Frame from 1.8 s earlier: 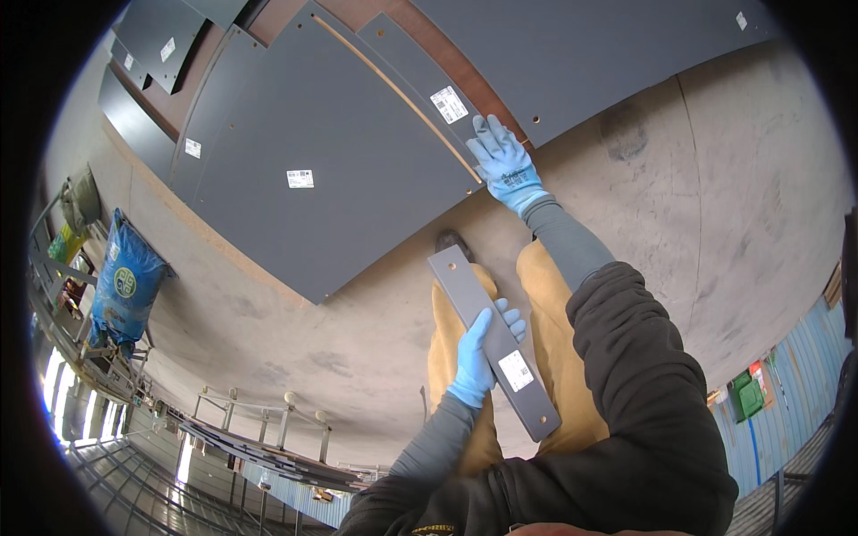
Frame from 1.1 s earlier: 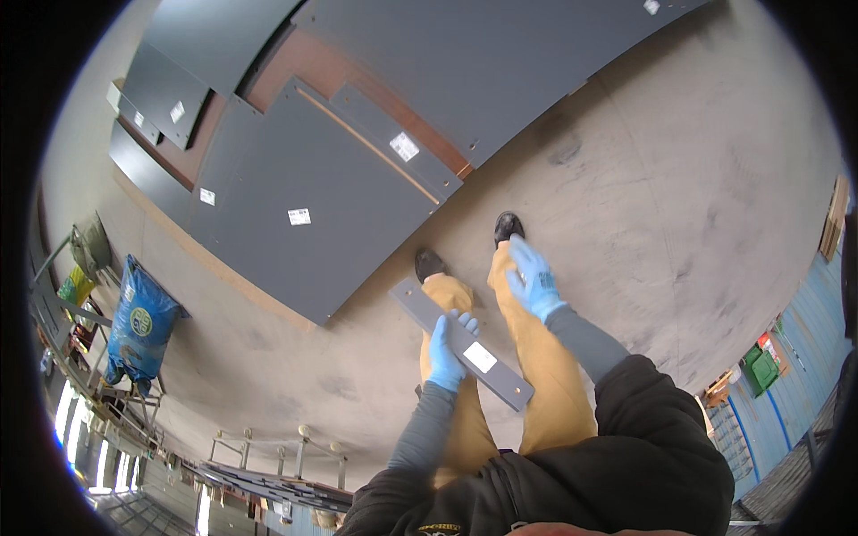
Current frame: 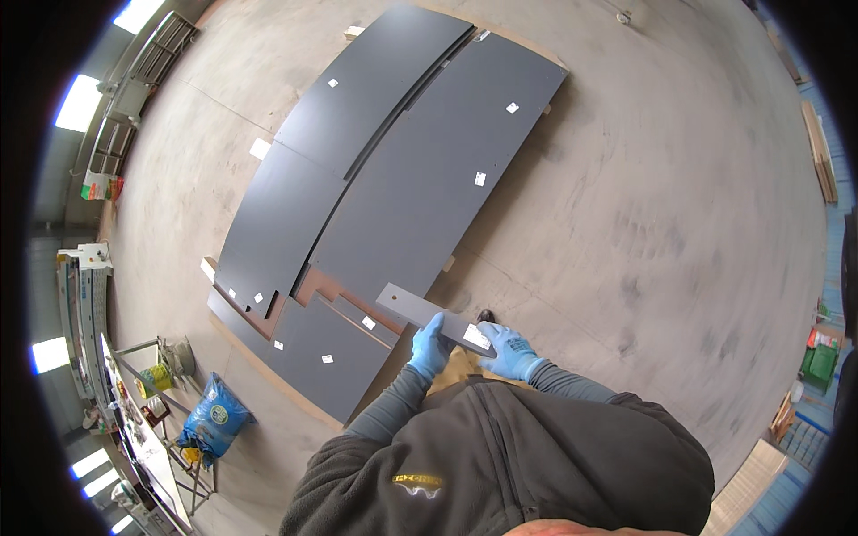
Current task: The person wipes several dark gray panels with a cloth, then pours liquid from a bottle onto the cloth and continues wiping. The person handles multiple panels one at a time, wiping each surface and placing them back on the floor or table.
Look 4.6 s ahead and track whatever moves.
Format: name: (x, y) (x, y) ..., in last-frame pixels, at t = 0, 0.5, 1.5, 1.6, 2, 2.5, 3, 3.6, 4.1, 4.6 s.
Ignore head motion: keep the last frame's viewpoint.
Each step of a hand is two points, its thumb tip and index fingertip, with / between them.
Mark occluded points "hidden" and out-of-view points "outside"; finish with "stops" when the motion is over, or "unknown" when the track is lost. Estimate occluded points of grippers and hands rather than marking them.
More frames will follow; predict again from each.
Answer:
narrow dark gray strip with white label: (437, 322) (489, 191) (550, 101) (544, 130) (530, 333) (422, 501) outside outside outside outside
left hand: (437, 315)/(445, 312) (486, 210)/(500, 217) (541, 126)/(542, 131) (535, 152)/(534, 154) (515, 313)/(514, 301) (428, 465)/(427, 450) (377, 529)/(376, 520) outside/(296, 534) (250, 534)/(251, 529) (228, 531)/(229, 527)
right hand: (482, 360)/(480, 330) (537, 257)/(534, 224) (589, 140)/(569, 113) (581, 153)/(559, 131) (552, 266)/(515, 269) (436, 435)/(410, 441) (355, 510)/(346, 516) (290, 531)/(281, 529) (240, 525)/(236, 524) (218, 525)/(216, 524)

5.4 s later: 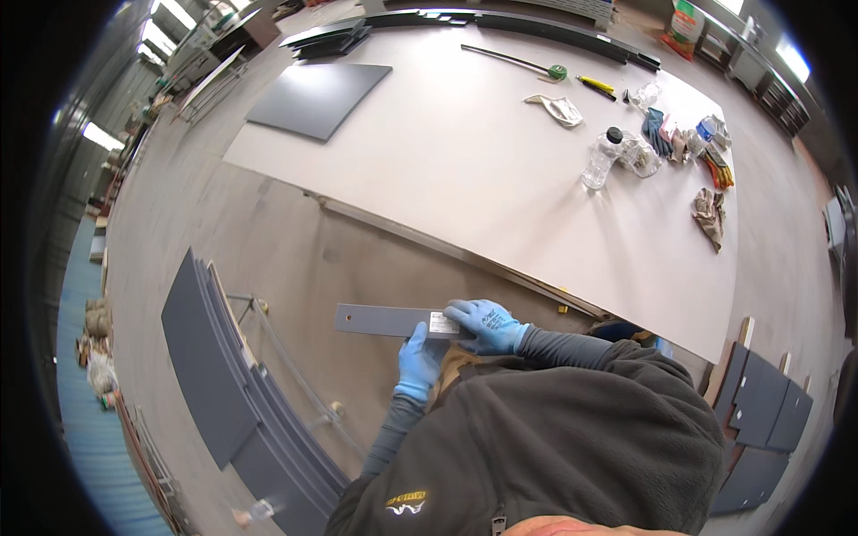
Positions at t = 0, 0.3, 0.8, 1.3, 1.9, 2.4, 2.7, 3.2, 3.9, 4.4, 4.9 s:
narrow dark gray strip with white label: (404, 322) (381, 229) (405, 141) (429, 73) (434, 64) (431, 56) stops
left hand: (419, 324)/(429, 319) (399, 238)/(407, 239) (405, 139)/(411, 144) (426, 70)/(431, 73) (428, 55)/(431, 67) (436, 113)/(444, 127) (455, 195)/(460, 206) (486, 268)/(485, 277) (478, 359)/(473, 363) (410, 418)/(407, 414) (452, 400)/(452, 393)
right hand: (461, 338)/(450, 315) (424, 264)/(423, 233) (475, 161)/(491, 155) (465, 159)/(481, 159) (465, 163)/(478, 157) (465, 157)/(479, 154) (472, 256)/(490, 254) (460, 339)/(470, 346) (401, 374)/(403, 372) (334, 391)/(337, 382) (364, 379)/(362, 371)

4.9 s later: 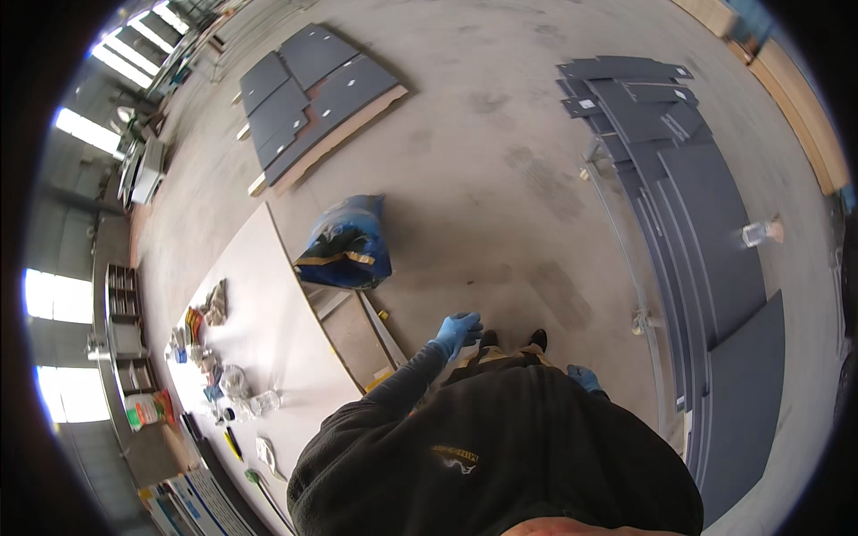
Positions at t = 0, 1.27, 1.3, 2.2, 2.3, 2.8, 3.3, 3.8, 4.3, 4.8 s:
left hand: (477, 313)/(478, 318) (478, 368)/(482, 369) (478, 372)/(482, 373) (441, 399)/(437, 400) (440, 378)/(435, 379) (482, 294)/(482, 295) (481, 240)/(477, 243) (585, 293)/(579, 290) (628, 404)/(629, 400) (607, 535)/(606, 528)
right hand: (568, 365)/(569, 372) (584, 319)/(588, 322) (581, 317)/(586, 319) (527, 331)/(532, 334) (543, 315)/(547, 320) (599, 287)/(601, 296) (565, 320)/(560, 329) (564, 410)/(552, 407) (527, 534)/outside outside

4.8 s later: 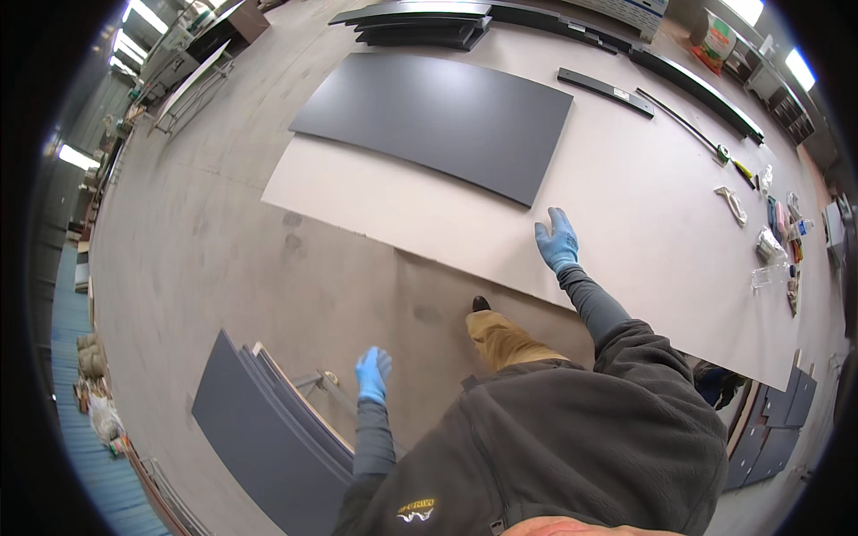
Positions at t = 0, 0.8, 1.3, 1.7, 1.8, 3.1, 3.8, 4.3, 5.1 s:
large dark gray panel: (436, 118) (436, 118) (439, 122) (439, 131) (440, 136) (606, 263) (674, 301) (692, 289) (669, 306)
left hand: (371, 349)/(376, 349) (298, 133)/(291, 141) (307, 117)/(296, 129) (305, 120)/(302, 134) (304, 129)/(297, 144) (441, 192)/(406, 203) (558, 245)/(517, 248) (592, 255)/(553, 260) (625, 297)/(596, 310)
right hand: (539, 224)/(552, 209) (518, 203)/(542, 204) (525, 201)/(539, 206) (536, 208)/(550, 221) (541, 214)/(554, 227) (680, 380)/(682, 394) (732, 398)/(733, 411) (754, 372)/(756, 384) (790, 313)/(792, 314)

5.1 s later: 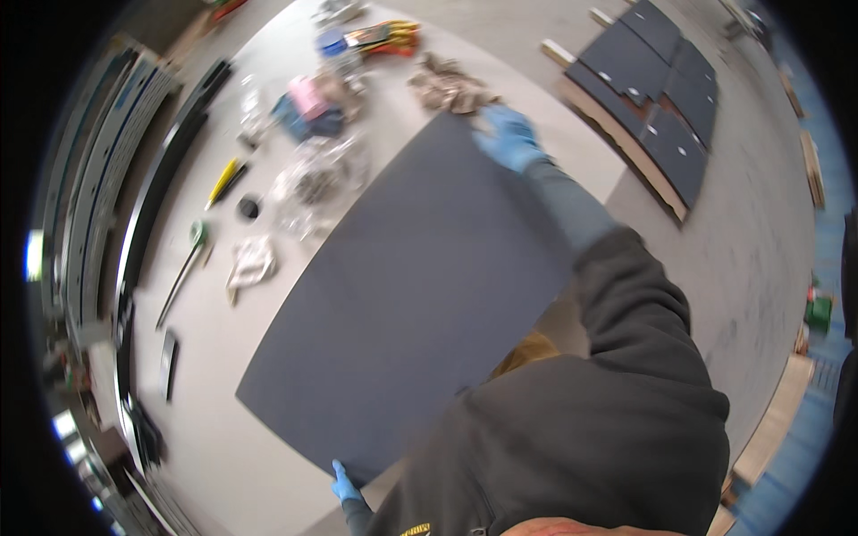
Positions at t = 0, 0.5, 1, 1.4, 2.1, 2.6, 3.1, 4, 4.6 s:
large dark gray panel: (399, 297) (400, 294) (413, 282) stops
beige cloth: (449, 88) (445, 71) (494, 129) (475, 189) (437, 220) (396, 244) (382, 196) (432, 263) (438, 283)
left hand: (334, 459)/(344, 469) (337, 440)/(349, 452) (357, 316)/(331, 313) (432, 187)/(433, 176) (381, 263)/(359, 251) (407, 261)/(403, 253) (379, 262)/(328, 241) (423, 288)/(426, 265) (437, 333)/(439, 307)
right hand: (479, 134)/(488, 122) (429, 80)/(438, 72) (517, 106)/(513, 121) (495, 168)/(487, 183) (447, 234)/(440, 213) (452, 235)/(436, 190) (429, 231)/(411, 204) (466, 260)/(456, 250) (493, 303)/(488, 288)

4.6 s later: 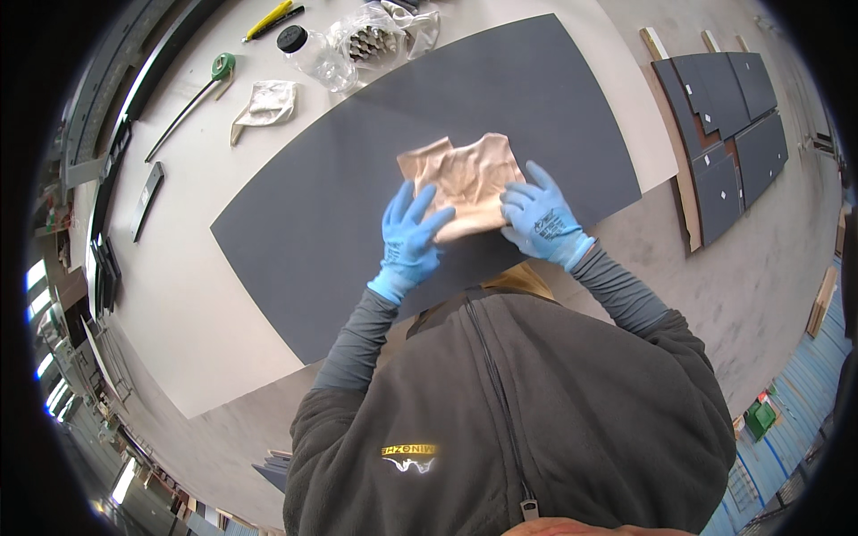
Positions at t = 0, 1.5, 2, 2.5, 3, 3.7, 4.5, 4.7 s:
beige cloth: (464, 184) (470, 171) (455, 162) (482, 159) (538, 142) (548, 123) (565, 155) (565, 162)
clear plastic bottle with black cap: (319, 60) (319, 60) (319, 60) (319, 60) (303, 62) (499, 197) (531, 205) (533, 203)
left hand: (439, 235)/(453, 209) (441, 162)/(449, 174) (429, 160)/(443, 167) (357, 128)/(353, 137) (340, 52)/(294, 55) (514, 186)/(511, 181) (537, 178)/(540, 203) (540, 178)/(542, 202)
right hand: (508, 228)/(509, 211) (506, 162)/(523, 136) (465, 216)/(480, 151) (497, 142)/(489, 127) (576, 122)/(547, 110) (557, 130)/(545, 124) (581, 154)/(560, 148) (583, 157)/(560, 153)

